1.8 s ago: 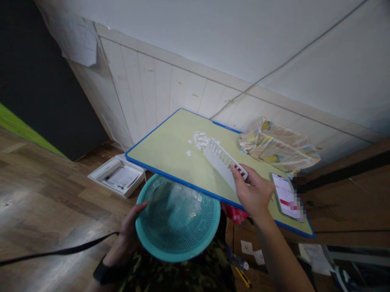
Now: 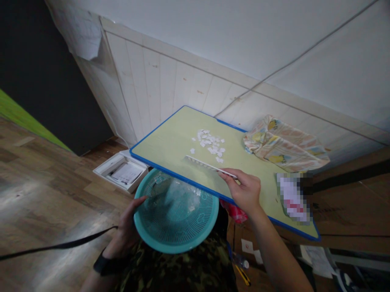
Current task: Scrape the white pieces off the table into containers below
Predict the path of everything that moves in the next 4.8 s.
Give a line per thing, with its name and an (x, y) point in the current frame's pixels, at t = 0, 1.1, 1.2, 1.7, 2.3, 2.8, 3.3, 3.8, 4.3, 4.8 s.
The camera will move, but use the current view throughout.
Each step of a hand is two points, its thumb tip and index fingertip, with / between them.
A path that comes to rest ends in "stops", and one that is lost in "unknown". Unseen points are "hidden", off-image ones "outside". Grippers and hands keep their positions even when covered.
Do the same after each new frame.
white slotted plastic scraper: (210, 168) (229, 167) (227, 166) (241, 160) (240, 162) (247, 162) (252, 161) (235, 154) (228, 150) (228, 151)
right hand: (224, 174)/(219, 172) (244, 177)/(241, 174) (242, 174)/(238, 170) (253, 168)/(253, 164) (251, 171)/(250, 168) (259, 168)/(260, 163) (264, 170)/(265, 166) (248, 159)/(249, 157) (240, 153)/(238, 152) (241, 154)/(240, 152)

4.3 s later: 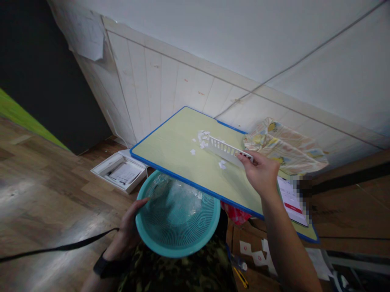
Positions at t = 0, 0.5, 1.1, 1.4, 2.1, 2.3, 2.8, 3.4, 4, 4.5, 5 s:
white slotted plastic scraper: (229, 152) (229, 153) (231, 155) (233, 157) (229, 172) (228, 173) (228, 178) (229, 188) (230, 181) (232, 156) (223, 147)
teal plastic colander basket: (178, 212) (178, 211) (178, 211) (178, 211) (179, 212) (180, 212) (180, 212) (181, 211) (181, 212) (184, 214) (186, 216)
right hand: (241, 155)/(239, 153) (242, 156)/(240, 154) (243, 160)/(242, 158) (245, 161)/(244, 159) (243, 177)/(241, 174) (242, 178)/(241, 176) (244, 185)/(243, 183) (246, 194)/(246, 192) (246, 187)/(247, 184) (245, 160)/(245, 158) (235, 149)/(232, 147)

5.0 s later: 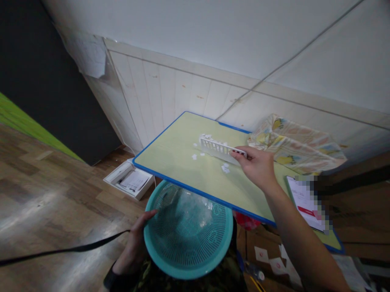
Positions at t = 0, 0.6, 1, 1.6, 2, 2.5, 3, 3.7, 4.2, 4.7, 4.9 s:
white slotted plastic scraper: (222, 152) (225, 164) (219, 147) (214, 146) (210, 146) (223, 157) (218, 152) (226, 157) (228, 163) stops
left hand: (160, 212)/(163, 214) (158, 213)/(161, 215) (157, 212)/(161, 214) (155, 211)/(159, 213) (153, 212)/(158, 212) (153, 211)/(154, 214) (155, 212)/(158, 215) stops
right hand: (234, 153)/(232, 151) (239, 165)/(237, 163) (232, 148)/(230, 146) (225, 146)/(223, 144) (220, 145)/(218, 145) (235, 155)/(234, 154) (232, 152)/(230, 150) (242, 159)/(240, 158) (243, 167)/(241, 165) (240, 164)/(238, 162) (243, 168)/(241, 165)

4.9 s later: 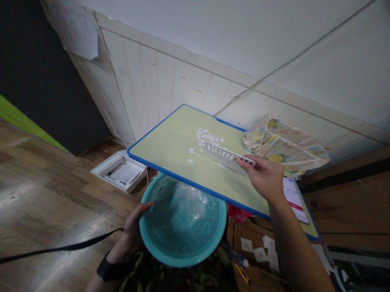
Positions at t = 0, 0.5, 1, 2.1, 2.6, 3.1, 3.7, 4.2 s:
white slotted plastic scraper: (227, 157) (230, 155) (231, 157) (229, 174) (231, 182) (230, 191) (234, 194) (256, 174)
right hand: (242, 162)/(240, 159) (244, 160)/(243, 157) (243, 159)/(243, 157) (245, 181)/(243, 179) (247, 190)/(245, 188) (249, 199)/(245, 197) (251, 202)/(249, 200) (270, 184)/(273, 181)

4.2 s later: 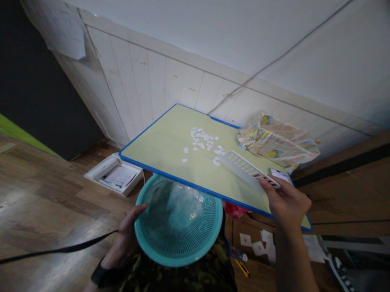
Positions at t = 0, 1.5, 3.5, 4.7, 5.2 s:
white slotted plastic scraper: (248, 170) (239, 144) (233, 157) (231, 159) (241, 173)
teal plastic colander basket: (179, 217) (186, 217) (170, 209) (182, 208) (184, 212)
left hand: (151, 207)/(151, 207) (161, 207)/(158, 206) (148, 192)/(147, 192) (151, 197)/(153, 196) (156, 206)/(160, 200)
right hand: (262, 179)/(265, 177) (255, 146)/(251, 145) (240, 170)/(242, 165) (244, 170)/(239, 168) (257, 182)/(251, 178)

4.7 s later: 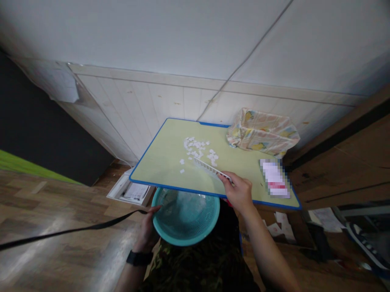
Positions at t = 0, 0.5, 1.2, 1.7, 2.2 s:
white slotted plastic scraper: (211, 170) (219, 179) (221, 194) (221, 205) (224, 198)
left hand: (160, 208)/(161, 207) (165, 214)/(167, 210) (167, 213)/(171, 207) (168, 214)/(170, 202) (168, 213)/(173, 203)
right hand: (222, 177)/(219, 175) (230, 185)/(227, 182) (234, 201)/(230, 199) (236, 213)/(231, 210) (237, 207)/(234, 202)

